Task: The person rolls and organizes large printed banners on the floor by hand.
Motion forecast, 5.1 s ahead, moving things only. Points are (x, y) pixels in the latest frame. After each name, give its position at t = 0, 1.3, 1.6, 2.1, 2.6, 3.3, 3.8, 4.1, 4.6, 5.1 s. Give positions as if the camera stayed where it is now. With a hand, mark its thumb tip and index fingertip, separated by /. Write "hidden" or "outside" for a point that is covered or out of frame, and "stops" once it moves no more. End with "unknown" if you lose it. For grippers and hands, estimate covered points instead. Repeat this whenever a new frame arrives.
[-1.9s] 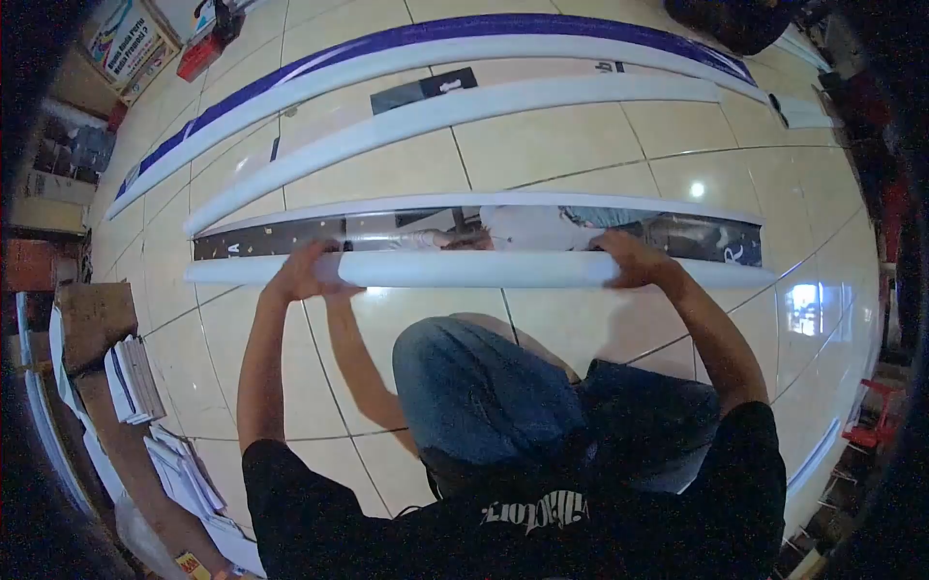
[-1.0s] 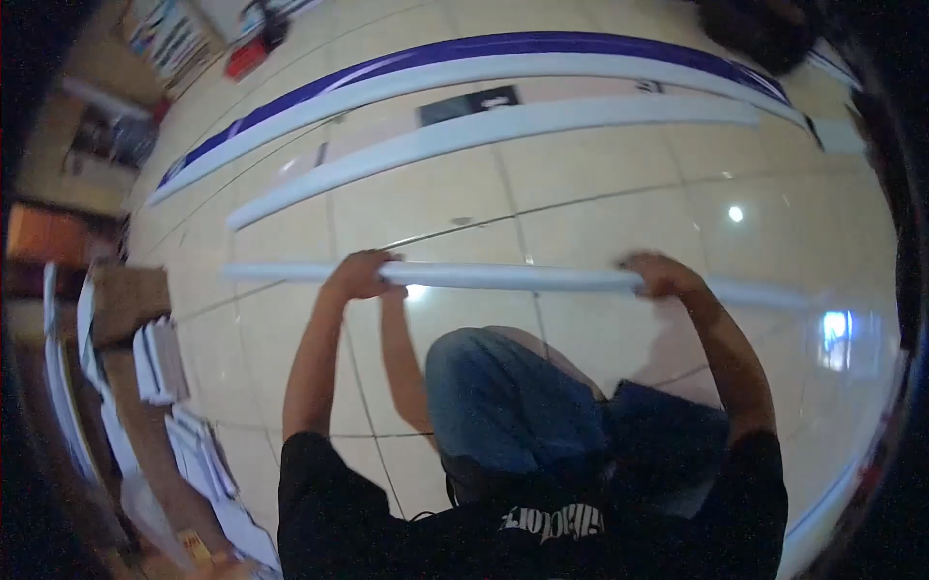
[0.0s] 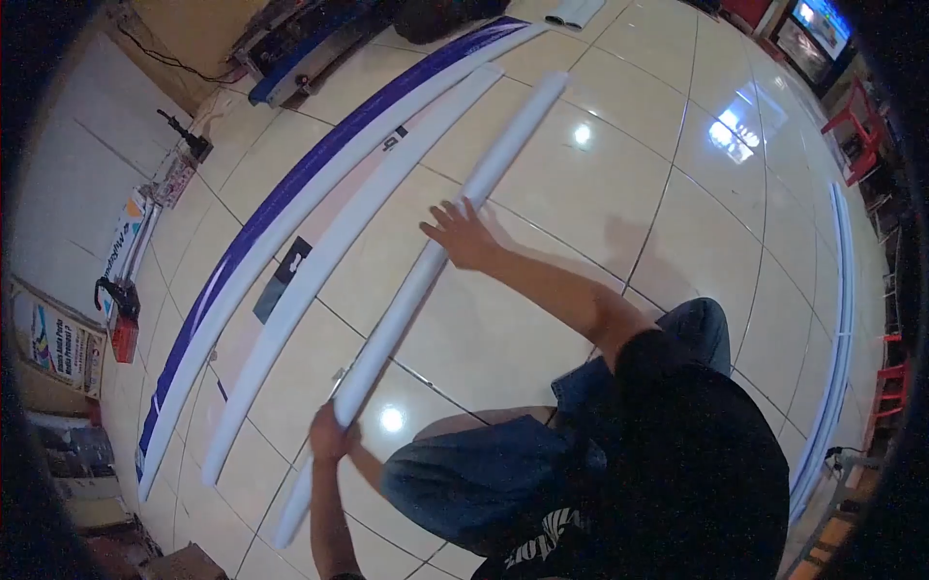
white-backed rolled banner with dark photo print: (424, 275) (566, 203) (559, 191) (583, 173) (583, 65) (590, 21) stops
pink Padel O'Clock Club banner with white back: (312, 268) (312, 268) (312, 268) (312, 268) (312, 268) (355, 296) (447, 315) (415, 323) (433, 349) (464, 358)
left hand: (353, 422)/(336, 399) (575, 246)/(553, 219) (500, 359)/(477, 348) (506, 335)/(486, 313) (505, 333)/(484, 308) (500, 323)/(479, 296) (514, 340)/(493, 310) (566, 312)/(534, 268) (648, 195)/(632, 146) unknown
right hand: (453, 256)/(425, 230) (570, 292)/(590, 265) (520, 304)/(536, 264) (545, 354)/(529, 309) (542, 143)/(535, 124) (431, 244)/(420, 233) (655, 210)/(682, 217) (629, 200)/(632, 191) (654, 254)/(652, 214) unknown

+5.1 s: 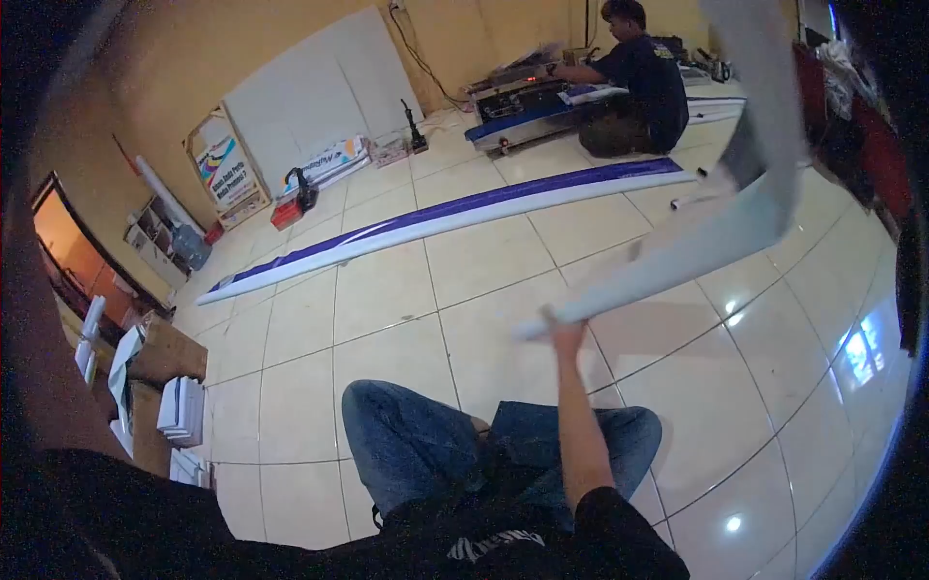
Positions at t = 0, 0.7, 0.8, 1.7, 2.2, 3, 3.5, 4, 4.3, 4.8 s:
pink Padel O'Clock Club banner with white back: (480, 358) (472, 387) (457, 370) (456, 339) (472, 318) (565, 309) (560, 312) (570, 311) (570, 309) (586, 316)

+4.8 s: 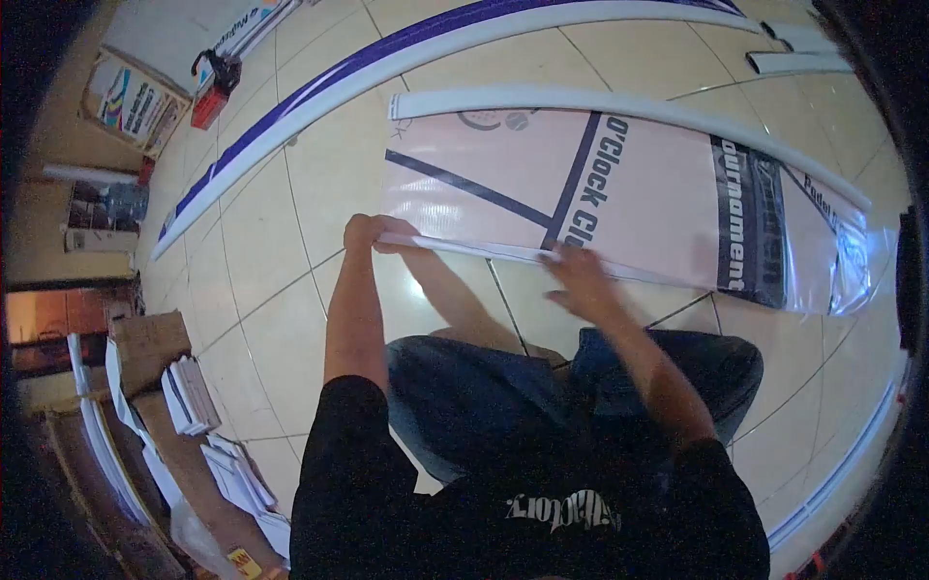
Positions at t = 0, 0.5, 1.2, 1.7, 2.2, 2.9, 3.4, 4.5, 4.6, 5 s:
pink Padel O'Clock Club banner with white back: (675, 196) (671, 201) (649, 227) (665, 237) (671, 227) (649, 223) (629, 214) (653, 197) (648, 213) (634, 235)
left hand: (379, 224)/(373, 231) (455, 233)/(462, 207) (490, 306)/(501, 286) (454, 273)/(453, 270) (441, 257)/(435, 259) (529, 247)/(528, 219) (576, 245)/(569, 240) (488, 231)/(500, 199) (479, 233)/(486, 204) (525, 250)/(534, 211)
right hand: (558, 291)/(554, 255) (471, 232)/(478, 212) (671, 310)/(665, 298) (786, 350)/(789, 335) (821, 333)/(819, 329) (743, 313)/(739, 307) (742, 294)/(739, 276) (758, 275)/(762, 248) (765, 280)/(763, 254) (700, 286)/(692, 257)

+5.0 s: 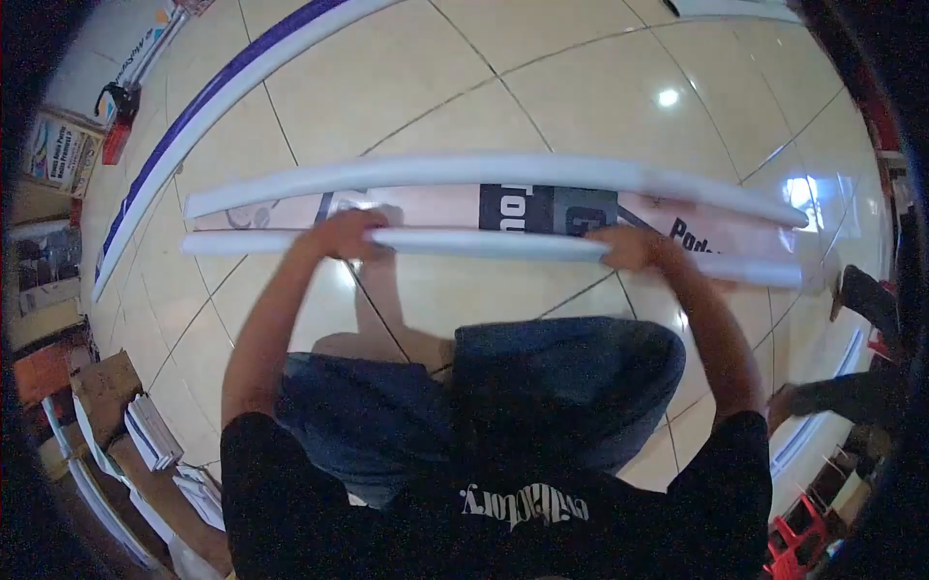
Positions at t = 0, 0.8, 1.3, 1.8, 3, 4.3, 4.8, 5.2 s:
pink Padel O'Clock Club banner with white back: (508, 213) (485, 226) (479, 234) (475, 240) (490, 263) (515, 128) (572, 129) (572, 129)
left hand: (379, 251)/(386, 205) (338, 255)/(351, 219) (337, 251)/(347, 212) (305, 242)/(316, 210) (355, 250)/(368, 209) (443, 167)/(441, 118) outside outside
right hand: (603, 262)/(592, 227) (607, 273)/(587, 233) (599, 294)/(579, 255) (639, 282)/(633, 236) (642, 282)/(633, 247) (573, 103)/(559, 81) (687, 120)/(705, 111) (685, 121)/(699, 113)

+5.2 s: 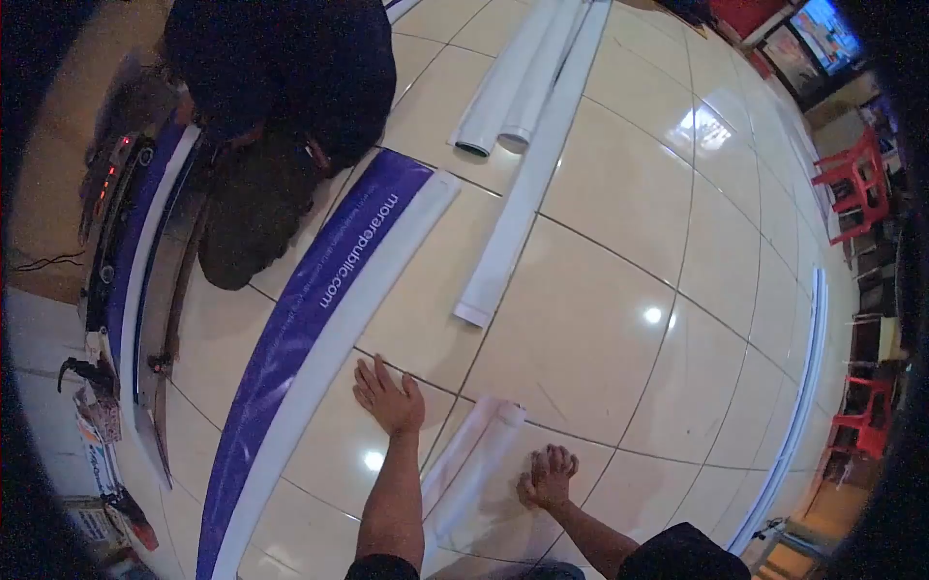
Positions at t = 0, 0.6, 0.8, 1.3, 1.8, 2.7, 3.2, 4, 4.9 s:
white-backed rolled banner with dark photo print: (543, 159) (543, 159) (543, 159) (543, 159) (543, 159) (543, 159) (543, 159) (503, 253) (565, 110)
long white rolled banner: (541, 70) (541, 70) (541, 70) (541, 70) (541, 70) (529, 103) (543, 96) (501, 158) (531, 106)
left hand: (405, 377)/(375, 357) (407, 369)/(375, 356) (412, 356)/(387, 345) (451, 253)/(435, 234) (453, 253)/(435, 229) (485, 242)/(474, 242) (533, 109)/(517, 98) (454, 335)/(446, 324) (582, 96)/(566, 66)
right hand: (529, 473)/(540, 448) (602, 235)/(622, 216) stops

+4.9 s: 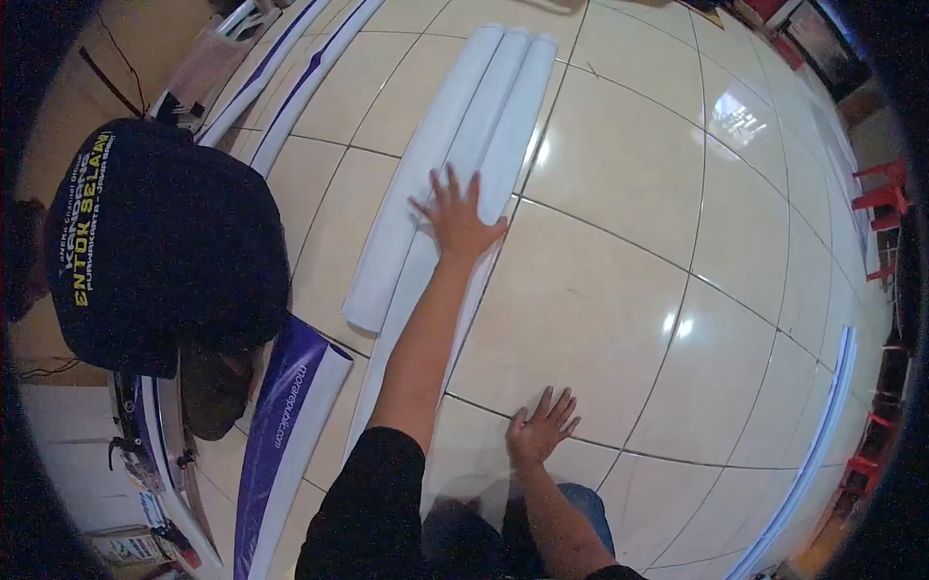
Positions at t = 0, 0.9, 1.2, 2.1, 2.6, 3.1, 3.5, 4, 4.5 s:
white-backed rolled banner with dark photo print: (479, 246) (412, 110) (298, 28) (298, 28) (298, 28) (375, 50) (383, 54) (350, 35) outside
short white rolled banner: (411, 174) (378, 65) (374, 64) (374, 64) (374, 64) (385, 60) outside outside outside
long white rolled banner: (428, 254) (389, 128) (337, 46) (337, 46) (337, 46) (390, 73) (389, 83) (359, 61) (364, 9)
rolled white banner with narrow purple stripe: (315, 67) (315, 67) (315, 67) (323, 63) (295, 57) (292, 67) stops
left hand: (502, 221)/(475, 175) (399, 58)/(374, 55) (325, 182)/(318, 161) (310, 170)/(300, 164) (308, 170)/(301, 162) (315, 176)/(303, 168) (314, 177)/(302, 165) (315, 180)/(304, 167) (310, 172)/(301, 163)
right hand: (524, 413)/(552, 390) (496, 269)/(511, 237) (498, 270)/(512, 236) (315, 50)/(337, 29) (301, 67)/(309, 45) (357, 146)/(389, 110) (385, 21)/(398, 5) (337, 143)/(351, 121) (360, 36)/(374, 23)

